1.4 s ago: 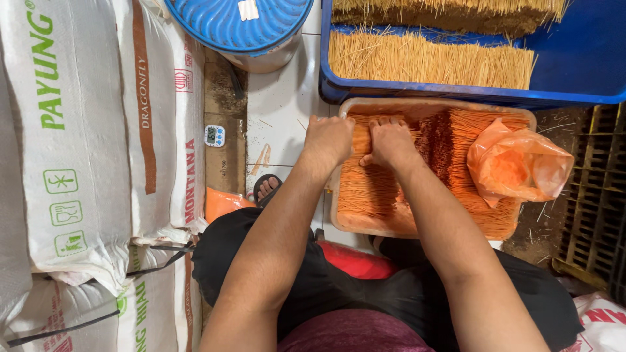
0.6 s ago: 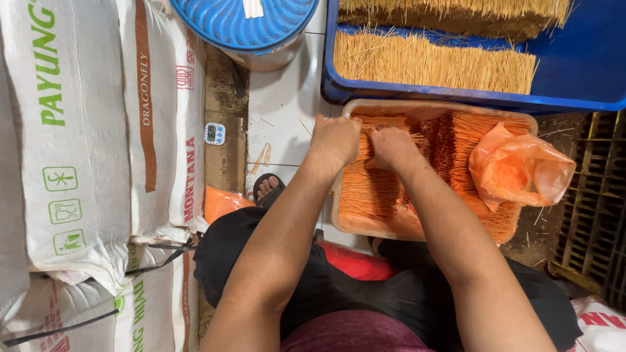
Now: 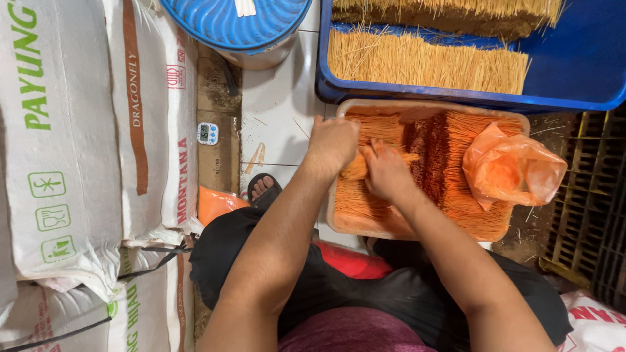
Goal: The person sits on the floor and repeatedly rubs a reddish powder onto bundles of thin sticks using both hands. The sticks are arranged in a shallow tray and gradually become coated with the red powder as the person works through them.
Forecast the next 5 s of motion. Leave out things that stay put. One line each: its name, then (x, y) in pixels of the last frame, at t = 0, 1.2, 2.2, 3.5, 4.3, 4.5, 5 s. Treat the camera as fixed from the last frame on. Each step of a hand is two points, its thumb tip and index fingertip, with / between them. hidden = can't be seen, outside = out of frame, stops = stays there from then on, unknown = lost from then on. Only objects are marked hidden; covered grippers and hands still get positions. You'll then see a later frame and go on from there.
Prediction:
bundle of thin powder-coated sticks: (372, 164) (375, 159) (380, 137) (369, 144) (368, 155) stops
left hand: (349, 144)/(349, 134) (364, 190)/(363, 192) (371, 170)/(375, 166) (366, 185)/(358, 171) (373, 194)/(361, 173) (371, 195)/(362, 173) (364, 188)/(361, 174)
right hand: (371, 167)/(366, 146) (377, 168)/(369, 150) (396, 157)/(378, 128) (373, 165)/(364, 120) (414, 127)/(400, 135) (417, 131)/(405, 138) (385, 156)/(393, 126)

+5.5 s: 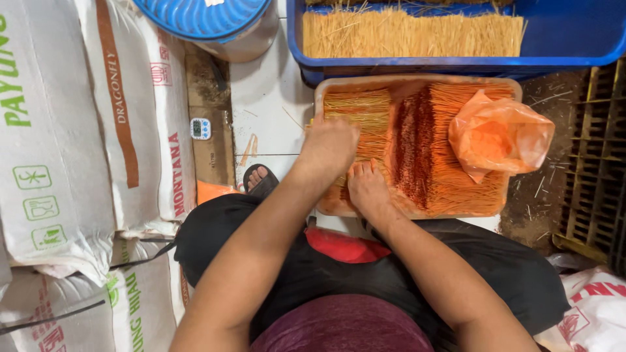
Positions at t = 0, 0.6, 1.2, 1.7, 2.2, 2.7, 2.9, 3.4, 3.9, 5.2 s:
bundle of thin powder-coated sticks: (356, 142) (357, 145) (356, 145) (359, 148) (361, 146) (360, 150) (360, 149) (361, 151) (361, 150) (358, 185)
left hand: (345, 142)/(347, 136) (338, 147)/(343, 133) (338, 144)/(345, 130) (337, 153)/(345, 129) (336, 148)/(345, 126) (336, 150)/(347, 125) (336, 157)/(345, 126) (335, 149)/(344, 127) (336, 155)/(344, 127) (353, 208)/(348, 209)
right hand: (355, 179)/(354, 165) (354, 180)/(355, 161) (348, 183)/(347, 164) (356, 185)/(351, 180) (355, 186)/(357, 177) (352, 190)/(355, 181) (352, 188)/(356, 182) (360, 190)/(356, 183) (360, 192)/(354, 184) (360, 198)/(346, 180)

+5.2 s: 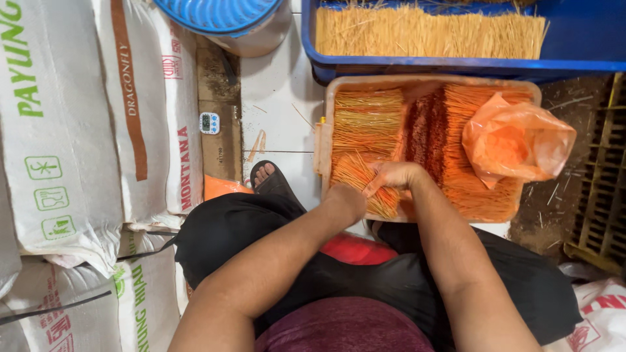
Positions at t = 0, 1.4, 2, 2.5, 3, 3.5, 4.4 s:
bundle of thin powder-coated sticks: (365, 182) (359, 143) (359, 144) (363, 157) (366, 152) (361, 151) (363, 160)
left hand: (359, 205)/(354, 206) (353, 174)/(353, 174) (354, 177)/(353, 177) (360, 194)/(357, 195) (358, 179)/(360, 166) (348, 184)/(349, 181) (348, 137)/(359, 121)
right hand: (366, 195)/(353, 177) (376, 153)/(363, 133) (372, 155)/(362, 138) (361, 171)/(357, 148) (405, 124)/(406, 130) (361, 191)/(360, 182) (358, 189)/(360, 187)

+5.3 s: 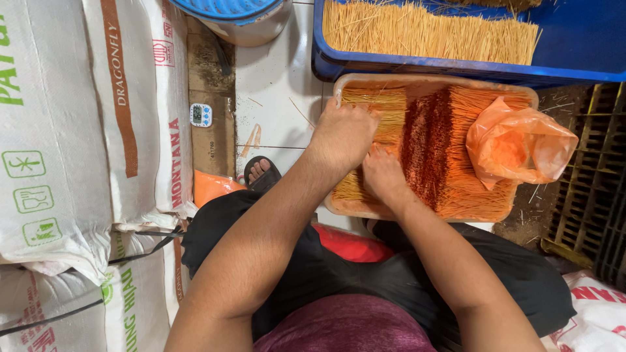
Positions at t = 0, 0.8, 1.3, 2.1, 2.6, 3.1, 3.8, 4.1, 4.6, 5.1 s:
bundle of thin powder-coated sticks: (364, 161) (369, 161) (371, 157) (370, 152) (372, 150) (371, 149) (369, 150) (376, 152) stops
left hand: (361, 134)/(369, 119) (358, 136)/(365, 116) (358, 133)/(365, 117) (354, 127)/(364, 113) (345, 123)/(358, 107) (345, 121)/(356, 106) (346, 120)/(356, 108) (341, 122)/(352, 110) (348, 126)/(358, 112) (352, 131)/(360, 110)
right hand: (369, 168)/(367, 153) (368, 190)/(355, 156) (375, 158)/(368, 149) (376, 137)/(379, 136) (380, 119)/(381, 119) (382, 117)/(376, 112) (375, 115)/(374, 104) (412, 100)/(415, 93) (422, 92)/(411, 95) (418, 127)/(409, 137)

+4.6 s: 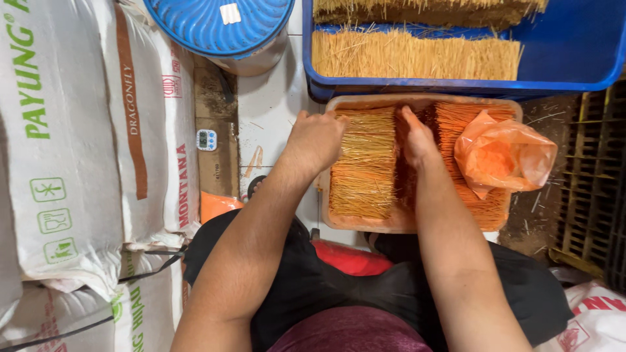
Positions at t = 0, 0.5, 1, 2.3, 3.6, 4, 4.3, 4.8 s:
bundle of thin powder-coated sticks: (364, 164) (361, 165) (361, 163) (357, 164) (353, 163) (349, 163) stops
left hand: (331, 141)/(340, 128) (336, 146)/(342, 126) (342, 154)/(346, 128) (341, 149)/(345, 128) (338, 147)/(341, 143) (341, 148)/(344, 147) (333, 139)/(340, 132) (326, 135)/(335, 123)
right hand: (403, 105)/(396, 108) (401, 138)/(397, 148) (402, 149)/(391, 161) (356, 204)/(357, 199) (365, 146)/(363, 140) (357, 132)/(361, 130) (360, 122)/(358, 113) (350, 124)/(349, 117)

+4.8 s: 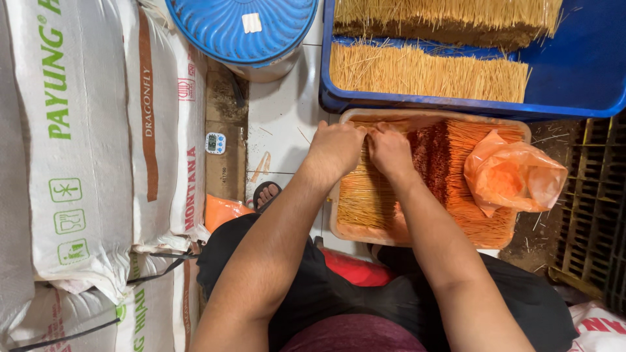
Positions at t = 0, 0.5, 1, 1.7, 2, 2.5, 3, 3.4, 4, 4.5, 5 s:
bundle of thin powder-coated sticks: (368, 178) (378, 174) (381, 175) (370, 173) (371, 173) stops
plastic bag of orange powder: (513, 174) (513, 174) (513, 174) (513, 174) (513, 174) (513, 174) (513, 174) (513, 174) (523, 165) (512, 161) (520, 162)
left hand: (349, 147)/(358, 135) (359, 159)/(361, 137) (362, 162)/(363, 136) stops
right hand: (370, 137)/(369, 129) (410, 116)/(403, 117) (424, 146)/(413, 153) (399, 174)/(396, 182) (394, 183)/(396, 187) (418, 153)/(407, 160) (414, 114)/(401, 116) (399, 126)/(413, 116) (549, 152)/(551, 139) (490, 167)/(500, 167) (501, 173)/(507, 164)

